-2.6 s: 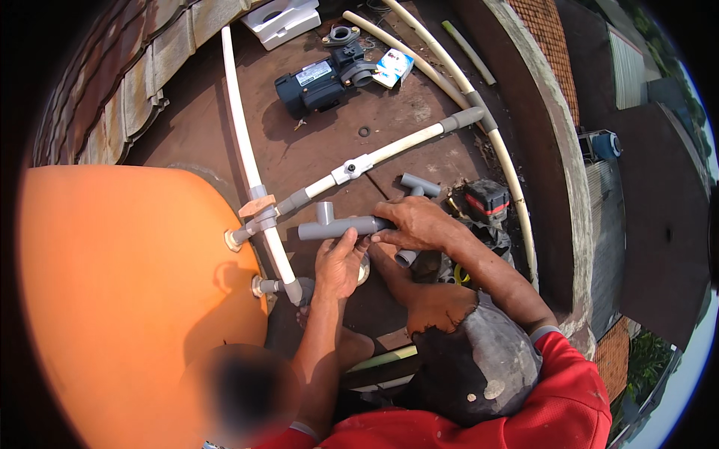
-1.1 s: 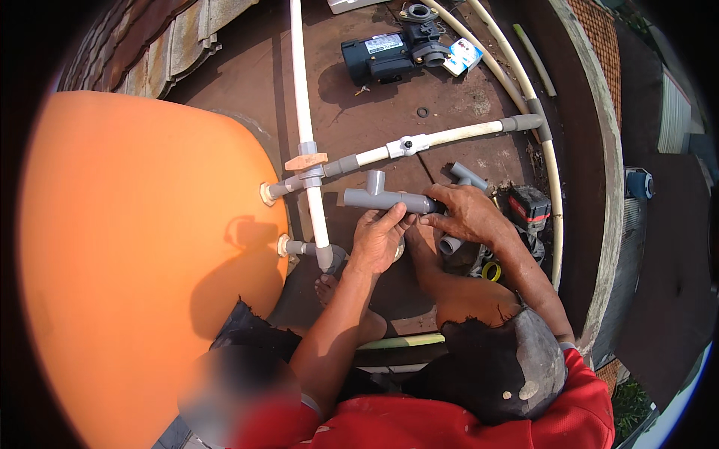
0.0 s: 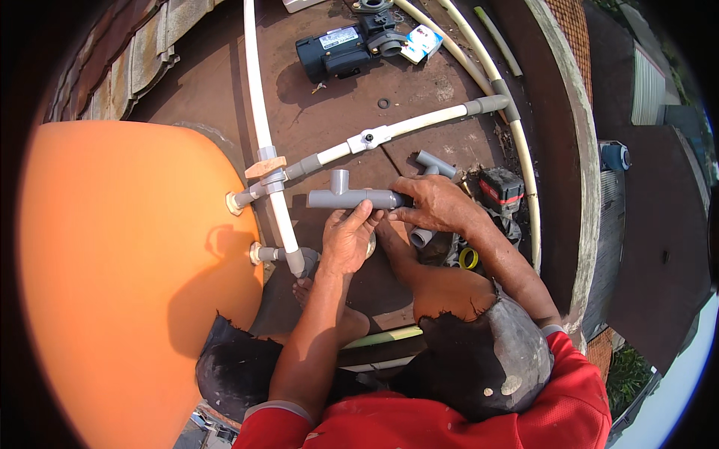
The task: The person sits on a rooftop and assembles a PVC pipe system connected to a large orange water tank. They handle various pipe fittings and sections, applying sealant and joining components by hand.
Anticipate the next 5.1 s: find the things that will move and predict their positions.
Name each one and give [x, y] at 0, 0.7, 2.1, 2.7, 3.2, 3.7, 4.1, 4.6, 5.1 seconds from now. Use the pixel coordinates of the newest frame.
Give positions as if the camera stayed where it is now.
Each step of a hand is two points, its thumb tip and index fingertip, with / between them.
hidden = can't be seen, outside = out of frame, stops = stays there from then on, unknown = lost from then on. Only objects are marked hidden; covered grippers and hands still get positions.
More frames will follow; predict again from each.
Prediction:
gray PVC tee and elbow assembly: [353, 199] [353, 198] [270, 210] [161, 198] [152, 180] [149, 175] [151, 177] [157, 175] [159, 175]
left hand: [364, 202]/[368, 194] [361, 201]/[364, 194] [275, 218]/[281, 185] [156, 206]/[168, 179] [143, 197]/[154, 164] [138, 184]/[149, 155] [142, 189]/[153, 162] [143, 185]/[158, 158] [143, 185]/[160, 157]
right hand: [395, 217]/[400, 193] [410, 202]/[415, 179] [426, 351]/[423, 341] [462, 341]/[460, 333] [440, 331]/[438, 323] [443, 340]/[444, 332] stops

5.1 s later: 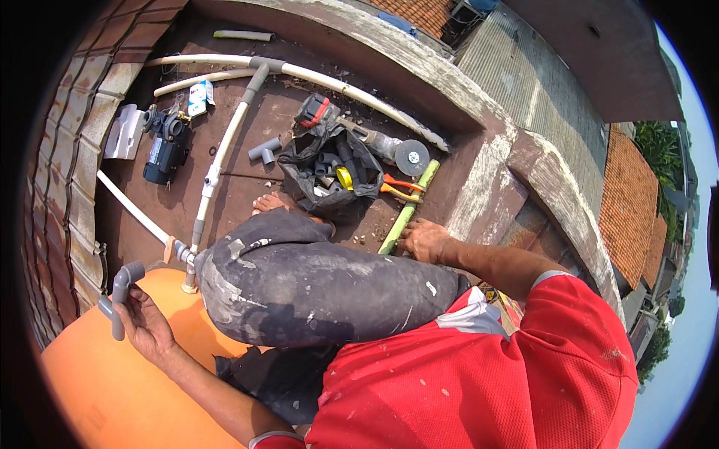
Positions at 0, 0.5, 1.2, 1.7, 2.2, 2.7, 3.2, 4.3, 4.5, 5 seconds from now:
left hand: [116, 303]/[116, 287] [116, 305]/[115, 288] [116, 312]/[114, 296] stops
right hand: [406, 254]/[404, 246] [408, 254]/[404, 247] [400, 262]/[397, 256] [401, 263]/[400, 256] [407, 262]/[406, 255] [405, 263]/[408, 256] [408, 264]/[410, 257] [413, 268]/[401, 260] [413, 267]/[401, 259] [420, 244]/[423, 226]

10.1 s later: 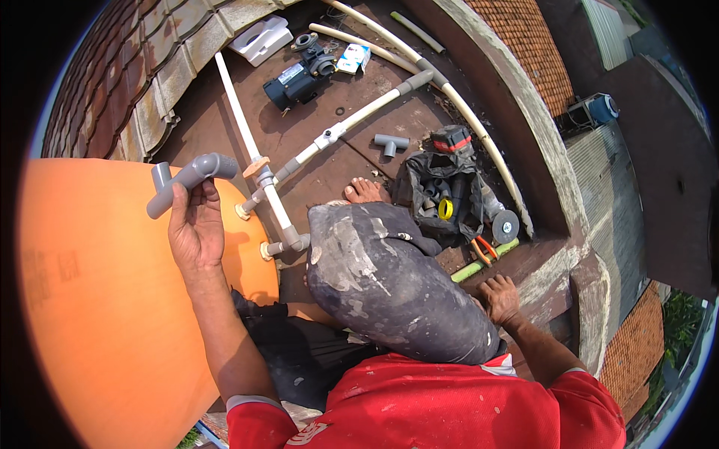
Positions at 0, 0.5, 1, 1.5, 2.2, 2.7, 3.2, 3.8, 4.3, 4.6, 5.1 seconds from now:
gray PVC tee and elbow assembly: [187, 180] [177, 177] [185, 201] [192, 198] stops
gray PVC tee fitting: [391, 143] [391, 143] [390, 145] [394, 100] [388, 98] [392, 99] [391, 98] [391, 98] [390, 96] [392, 96] [395, 101]
left hand: [176, 188]/[180, 172] [168, 185]/[172, 168] [171, 209]/[179, 191] [175, 204]/[185, 187] [174, 207]/[187, 190] [175, 206]/[185, 190] [176, 207]/[188, 189] stops
right hand: [472, 300]/[484, 292] [459, 215]/[466, 213] [407, 152]/[399, 135] [401, 116]/[399, 106] [402, 102]/[388, 90] [405, 99]/[388, 91] [406, 98]/[388, 91] [406, 97]/[390, 91] [406, 96]/[389, 91] [407, 98]/[392, 90] [405, 105]/[388, 93]

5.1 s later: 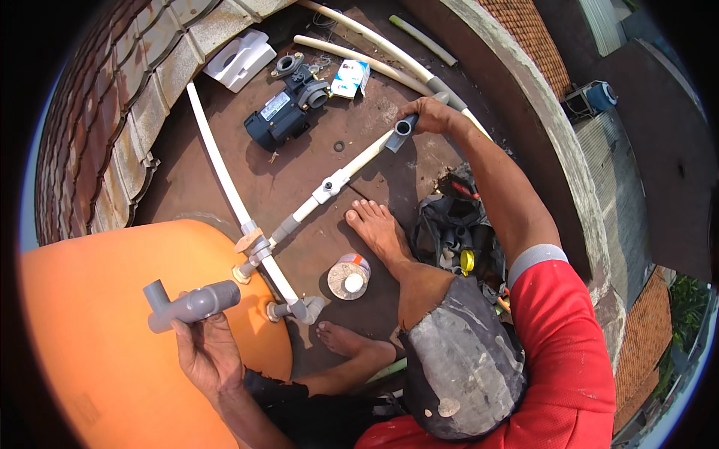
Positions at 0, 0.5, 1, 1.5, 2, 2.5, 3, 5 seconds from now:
gray PVC tee fitting: [402, 131] [389, 125] [392, 126] [401, 122] [398, 125] [398, 126] [397, 124] [417, 108]
left hand: [171, 322]/[178, 294] [174, 323]/[178, 293] [173, 324]/[179, 294] [175, 325]/[181, 296] [176, 324]/[182, 297] [175, 323]/[180, 295] [176, 323]/[183, 294] [153, 320]/[158, 294]
right hand: [413, 135]/[393, 121] [407, 135]/[391, 119] [410, 136]/[391, 119] [408, 135]/[392, 121] [411, 134]/[396, 123] [411, 133]/[393, 120] [411, 132]/[393, 118] [418, 118]/[407, 108]

